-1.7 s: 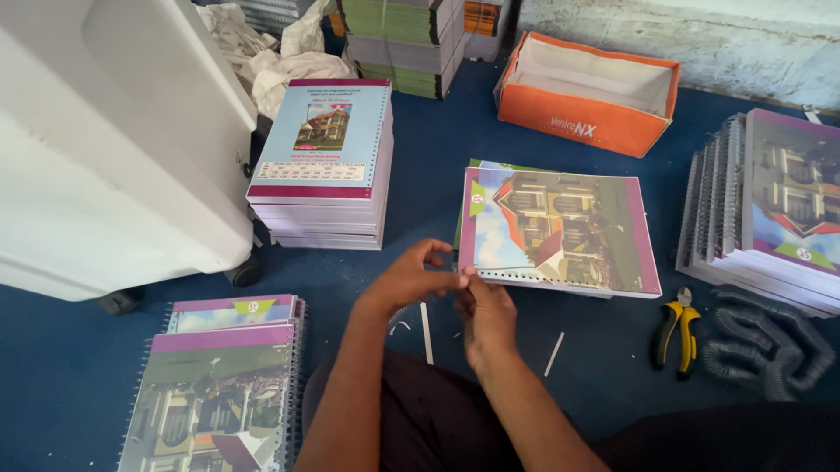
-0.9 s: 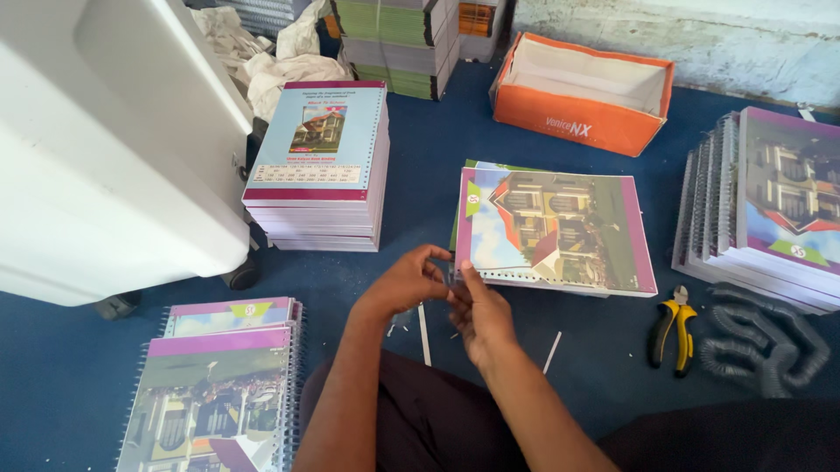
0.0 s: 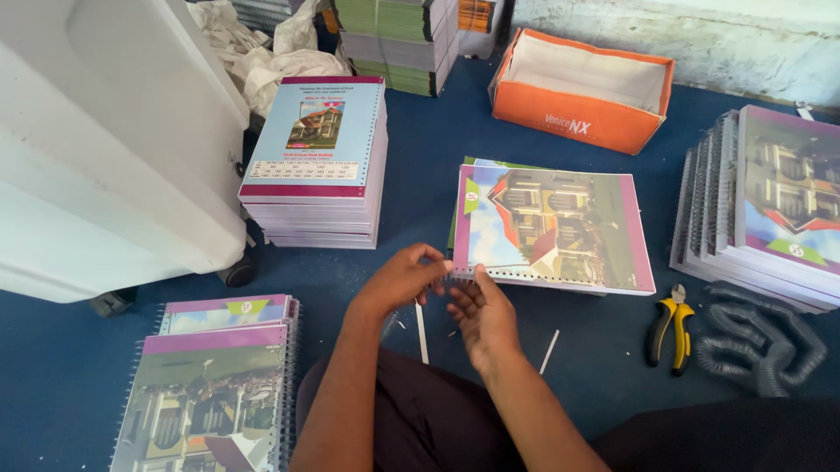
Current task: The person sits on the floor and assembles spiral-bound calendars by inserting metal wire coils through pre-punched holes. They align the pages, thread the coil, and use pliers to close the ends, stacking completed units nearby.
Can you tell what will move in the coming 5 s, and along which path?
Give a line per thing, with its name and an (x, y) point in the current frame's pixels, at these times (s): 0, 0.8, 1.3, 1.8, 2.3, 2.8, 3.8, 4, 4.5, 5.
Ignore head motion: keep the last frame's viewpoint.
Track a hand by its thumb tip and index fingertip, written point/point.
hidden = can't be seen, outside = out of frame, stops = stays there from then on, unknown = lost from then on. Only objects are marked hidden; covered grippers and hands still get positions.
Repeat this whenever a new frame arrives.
left hand: (450, 268)/(443, 263) (451, 292)/(441, 244) (451, 277)/(439, 249) (449, 270)/(439, 251) (452, 276)/(447, 276) (453, 287)/(445, 258) (452, 267)/(444, 259) (456, 286)/(442, 250) (453, 271)/(444, 255) (454, 289)/(448, 244)
right hand: (482, 267)/(465, 274) (471, 266)/(467, 269) (468, 270)/(472, 267) (467, 277)/(475, 267) (478, 265)/(465, 278) (486, 260)/(467, 282) (468, 273)/(465, 265) (472, 271)/(472, 269) (482, 266)/(466, 270) (479, 261)/(469, 277)

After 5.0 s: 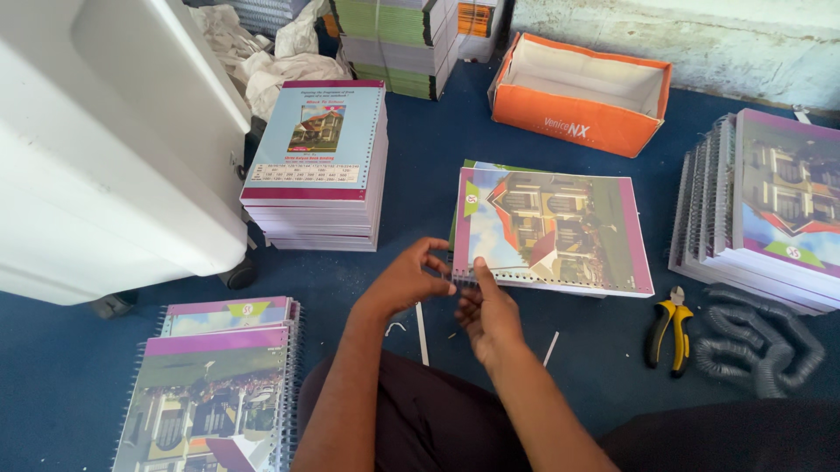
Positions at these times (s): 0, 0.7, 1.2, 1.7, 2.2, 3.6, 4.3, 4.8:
left hand: (455, 290)/(449, 246) (456, 287)/(449, 248) (454, 295)/(441, 241) (453, 269)/(437, 247) (452, 270)/(428, 241) (456, 267)/(447, 249) (462, 285)/(444, 239) (459, 271)/(447, 244)
right hand: (480, 263)/(470, 279) (487, 270)/(469, 275) (494, 263)/(475, 286) (496, 271)/(477, 276) (470, 276)/(476, 263) (478, 279)/(470, 277) (508, 270)/(477, 285) (507, 269)/(481, 276)

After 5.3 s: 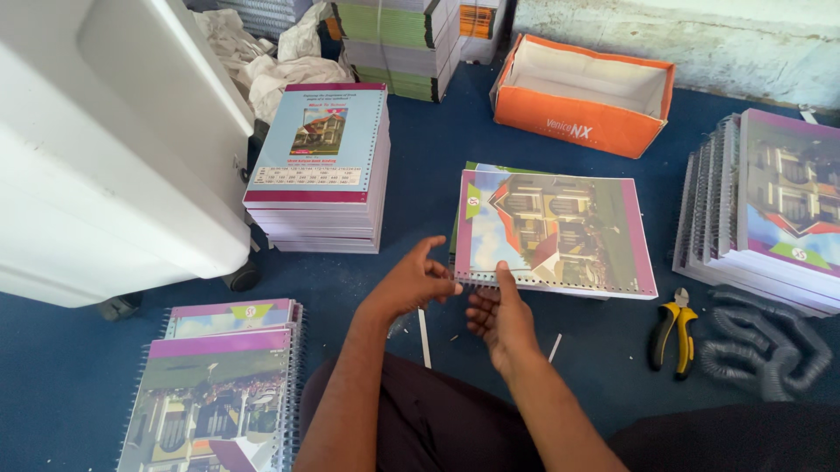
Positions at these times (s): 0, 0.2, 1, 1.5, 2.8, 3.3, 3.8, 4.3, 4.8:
left hand: (460, 288)/(440, 239) (459, 276)/(443, 248) (458, 280)/(439, 240) (462, 279)/(442, 244) (455, 268)/(435, 239) (436, 259)/(420, 239) (459, 270)/(466, 280) (467, 254)/(460, 268) (467, 265)/(457, 262)
right hand: (504, 266)/(477, 289) (487, 272)/(473, 271) (503, 269)/(482, 274) (497, 271)/(488, 269) (495, 268)/(476, 279) (511, 268)/(489, 280) (510, 270)/(490, 288) (511, 269)/(498, 279) (507, 273)/(498, 292)

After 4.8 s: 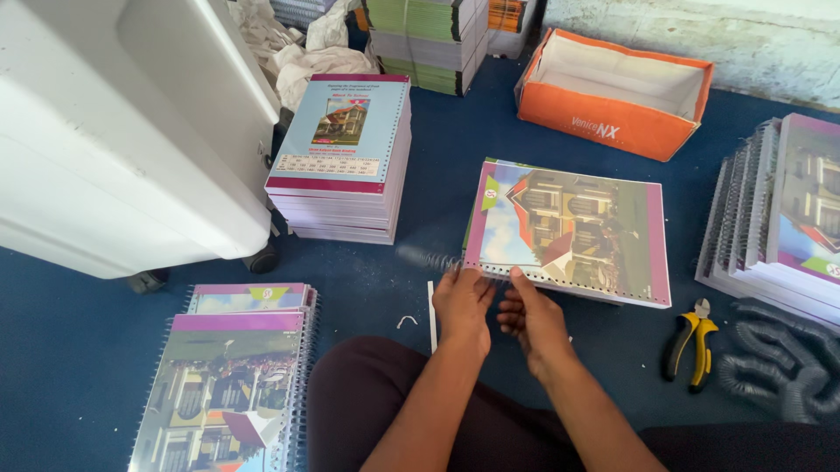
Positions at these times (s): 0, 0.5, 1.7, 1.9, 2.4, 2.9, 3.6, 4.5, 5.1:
right hand: (516, 274)/(507, 293) (512, 282)/(515, 274) (519, 275)/(508, 286) (530, 276)/(512, 278) (531, 274)/(509, 292) (515, 285)/(517, 270) (515, 281)/(516, 269) (526, 271)/(507, 287) (537, 274)/(514, 286)

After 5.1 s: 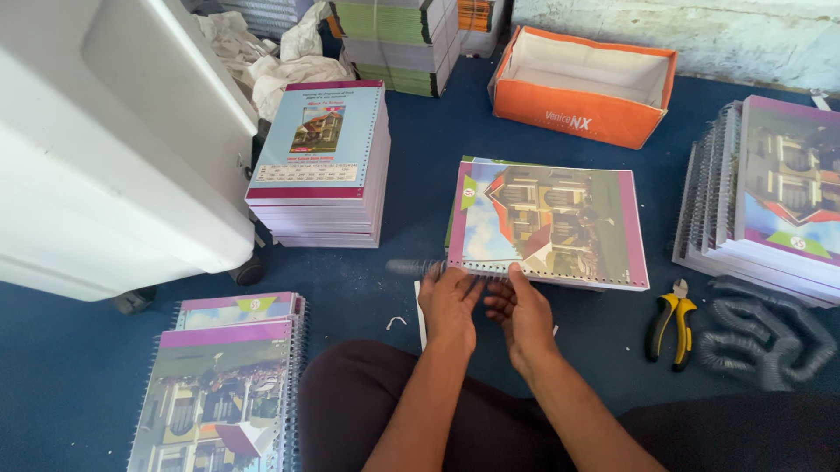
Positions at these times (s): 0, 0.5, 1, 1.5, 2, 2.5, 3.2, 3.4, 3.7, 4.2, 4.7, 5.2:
spiral wire coil: (450, 267) (454, 270) (455, 266) (458, 267) (456, 269) (459, 269) (458, 269) (461, 269) (462, 270) stops
right hand: (516, 268)/(496, 281) (503, 275)/(506, 265) (503, 273)/(502, 263) (504, 265)/(498, 280) (521, 266)/(498, 280) (524, 269)/(508, 268) (520, 266)/(505, 278) (509, 271)/(504, 265) (506, 275)/(509, 267) (499, 279)/(499, 270) (513, 267)/(503, 280) (540, 266)/(509, 288)

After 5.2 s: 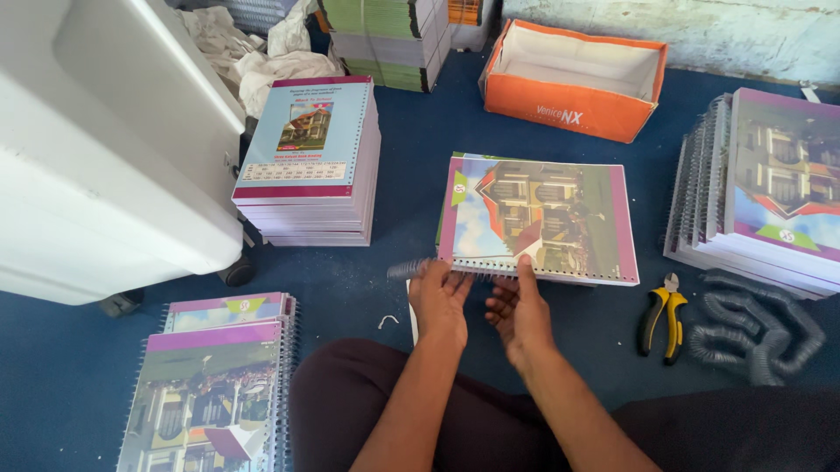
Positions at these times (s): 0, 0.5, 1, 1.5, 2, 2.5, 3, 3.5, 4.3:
right hand: (528, 260)/(498, 282) (503, 270)/(509, 259) (500, 270)/(497, 259) (508, 263)/(498, 265) (504, 261)/(496, 270) (527, 262)/(503, 268) (531, 257)/(507, 272) (506, 269)/(505, 264) (509, 258)/(497, 270)

